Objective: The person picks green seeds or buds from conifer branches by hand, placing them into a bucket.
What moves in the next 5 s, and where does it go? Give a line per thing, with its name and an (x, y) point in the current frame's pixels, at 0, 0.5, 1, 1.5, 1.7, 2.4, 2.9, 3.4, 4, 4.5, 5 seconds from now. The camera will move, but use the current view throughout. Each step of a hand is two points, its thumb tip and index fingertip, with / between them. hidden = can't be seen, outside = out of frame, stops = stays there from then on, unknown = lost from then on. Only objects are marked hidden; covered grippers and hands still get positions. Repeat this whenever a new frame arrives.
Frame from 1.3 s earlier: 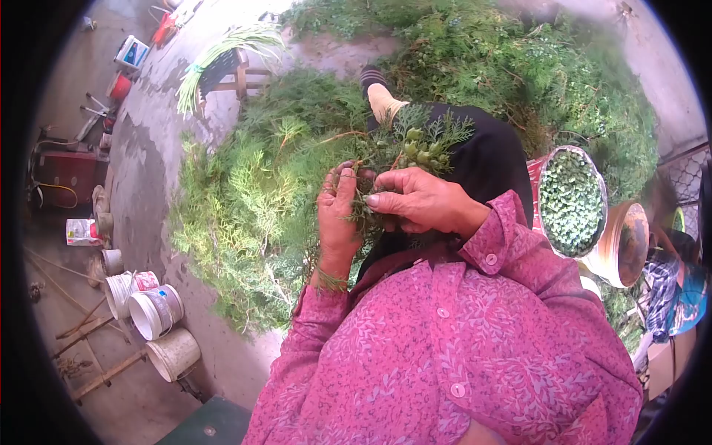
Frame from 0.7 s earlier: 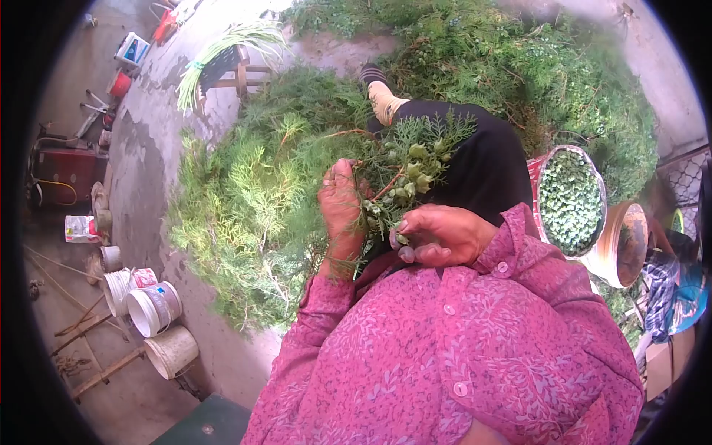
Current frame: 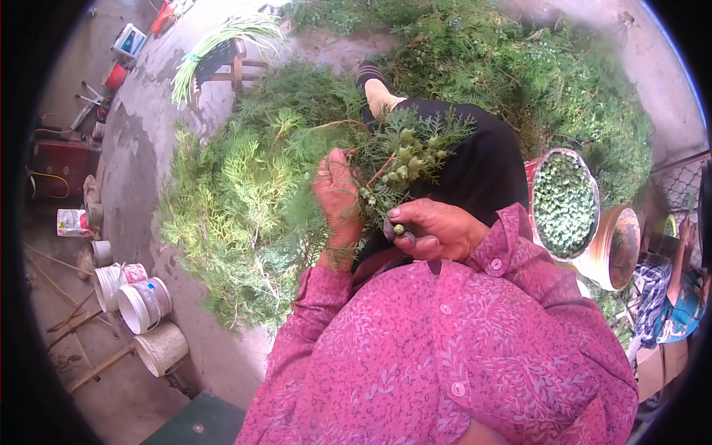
conifer branch with green cones: (380, 167) (379, 158) (383, 149) (366, 151) (374, 143) (381, 147) (376, 154) (379, 134) (362, 115) stops
small conifer sprig with cones: hidden hidden hidden hidden hidden hidden (378, 213) (393, 202) (403, 215) (371, 192) (390, 197)
handful of green conifer seeds: (399, 229) (401, 217) (404, 203) (406, 185) (373, 197) hidden hidden (421, 195) (417, 203) (414, 210) (518, 177)
left hand: (335, 153)/(351, 156) (325, 149)/(345, 153) (330, 152)/(347, 154) (316, 146)/(334, 146) (318, 144)/(339, 136) (330, 142)/(347, 140) (318, 142)/(337, 145) (351, 164)/(328, 136) (389, 214)/(389, 211) (366, 195)/(372, 193) (383, 196)/(391, 193)
right hand: (395, 211)/(392, 234) (404, 167)/(394, 177) (368, 199)/(363, 184) (385, 163)/(376, 167) (352, 206)/(345, 201) (363, 189)/(361, 175) (384, 192)/(388, 196) (405, 165)/(399, 177) (391, 184)/(396, 191) (399, 194)/(390, 184) (420, 205)/(407, 193)

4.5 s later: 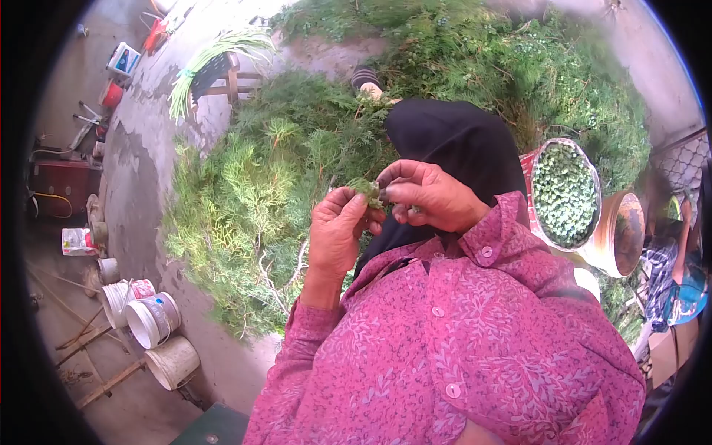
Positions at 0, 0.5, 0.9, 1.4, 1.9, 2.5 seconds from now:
small conifer sprig with cones: (366, 192) (384, 195) hidden hidden hidden hidden
handful of green conifer seeds: (409, 207) (513, 167) (564, 148) hidden hidden hidden
left hand: (361, 195)/(368, 193) (379, 196)/(386, 192) (377, 232)/(379, 223) (355, 177)/(350, 158) (360, 141)/(351, 130) (339, 140)/(339, 133)
right hand: (393, 192)/(385, 183) (414, 201)/(401, 191) (562, 142)/(559, 130) (575, 160)/(576, 159) (477, 77)/(467, 67) (407, 101)/(410, 84)

